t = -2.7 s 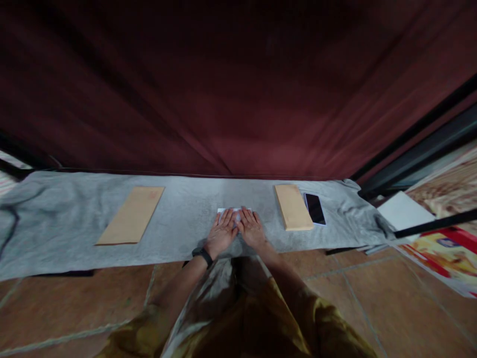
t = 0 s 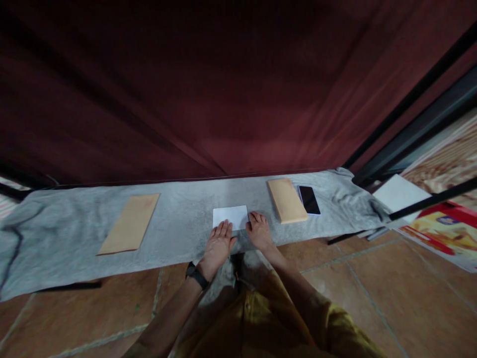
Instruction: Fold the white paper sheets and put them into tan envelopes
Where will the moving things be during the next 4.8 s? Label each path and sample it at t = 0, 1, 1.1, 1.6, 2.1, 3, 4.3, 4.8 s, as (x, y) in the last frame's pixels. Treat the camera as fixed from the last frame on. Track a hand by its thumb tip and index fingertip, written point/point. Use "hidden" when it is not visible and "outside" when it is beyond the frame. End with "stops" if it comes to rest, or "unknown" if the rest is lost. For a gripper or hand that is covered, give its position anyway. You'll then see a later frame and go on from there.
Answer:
folded white paper sheet: (230, 217) (229, 217) (229, 215) (238, 212) (237, 216) stops
left hand: (234, 238)/(233, 225) (236, 227)/(239, 225) (234, 221)/(237, 220) (227, 219)/(223, 221) (225, 222)/(222, 226) (224, 222)/(226, 216) (121, 239)/(99, 240) unknown
right hand: (249, 224)/(248, 216) (253, 217)/(250, 211) (254, 217)/(252, 211) (249, 219)/(248, 217) (252, 218)/(249, 210) (233, 225)/(230, 215) (233, 228)/(236, 214) (233, 227)/(236, 214)

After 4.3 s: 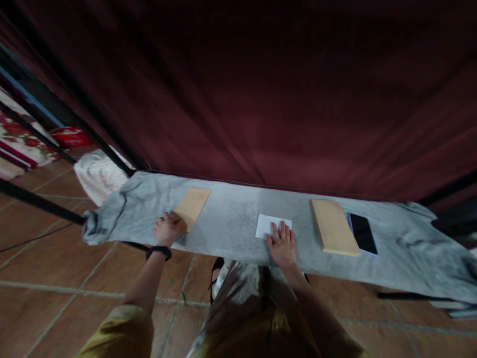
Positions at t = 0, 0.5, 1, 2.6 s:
tan envelope: (189, 209) (196, 209) (204, 210) (226, 224)
right hand: (269, 237)/(274, 224) (269, 236)/(274, 224) (268, 236)/(274, 223) (240, 223)/(241, 224)

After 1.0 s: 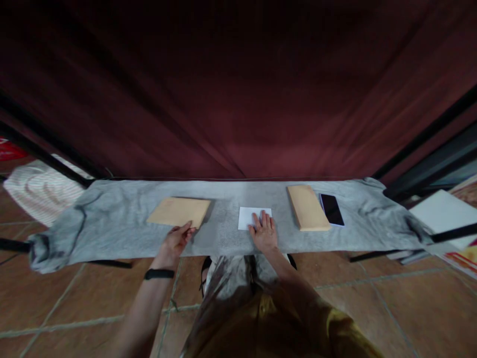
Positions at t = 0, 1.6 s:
tan envelope: (180, 212) (206, 223)
left hand: (193, 225)/(189, 226) (211, 241)/(213, 211)
right hand: (251, 227)/(255, 214) (221, 219)/(223, 220)

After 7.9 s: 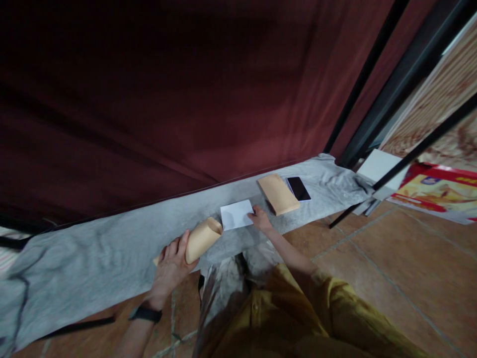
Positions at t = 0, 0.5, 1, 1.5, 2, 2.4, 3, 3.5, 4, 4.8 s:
folded white paper sheet: (237, 218) (245, 220) (245, 227) (243, 226) (244, 224) hidden hidden hidden hidden hidden
tan envelope: (195, 243) (201, 240) (205, 241) (213, 237) (223, 237) (227, 233) (221, 224) (227, 216) (230, 212) (229, 213)
left hand: (193, 255)/(187, 232) (198, 252)/(195, 228) (200, 252)/(202, 229) (210, 249)/(210, 224) (219, 248)/(221, 224) (223, 247)/(221, 222) (236, 239)/(234, 241) (234, 236)/(229, 236) (230, 228)/(227, 228) (224, 231)/(222, 226)

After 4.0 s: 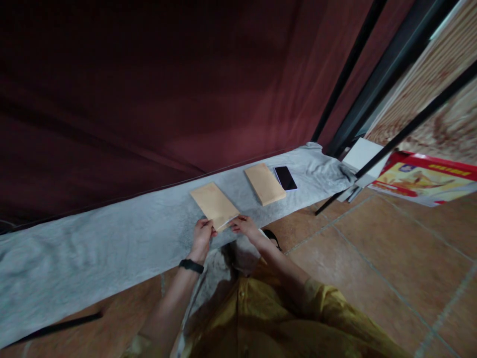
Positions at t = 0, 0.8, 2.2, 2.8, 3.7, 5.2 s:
left hand: (214, 221)/(211, 222) (209, 224)/(207, 219) (218, 233)/(222, 229) (216, 229)/(218, 228) (226, 239)/(228, 227) (220, 239)/(216, 226)
right hand: (234, 221)/(232, 224) (238, 225)/(229, 220) (235, 223)/(232, 223) (234, 219)/(232, 220) (224, 229)/(220, 223) (225, 234)/(222, 222)

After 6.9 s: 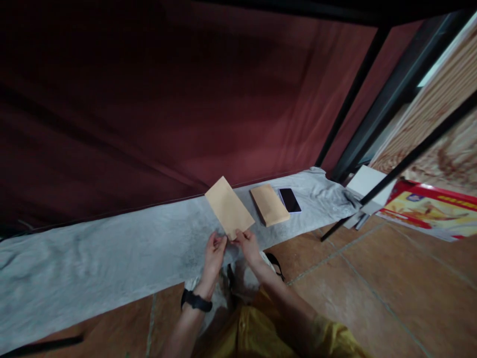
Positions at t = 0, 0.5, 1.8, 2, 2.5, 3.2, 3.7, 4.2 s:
tan envelope: (229, 208) (228, 223) (223, 221) stops
left hand: (228, 236)/(221, 232) (229, 242)/(224, 247) (232, 257)/(228, 241) (230, 261)/(229, 245) stops
right hand: (236, 230)/(231, 234) (237, 236)/(240, 239) (233, 259)/(229, 243) (233, 252)/(229, 241) (230, 243)/(227, 233) (228, 227)/(226, 220) (226, 211)/(225, 206) (234, 253)/(231, 240)

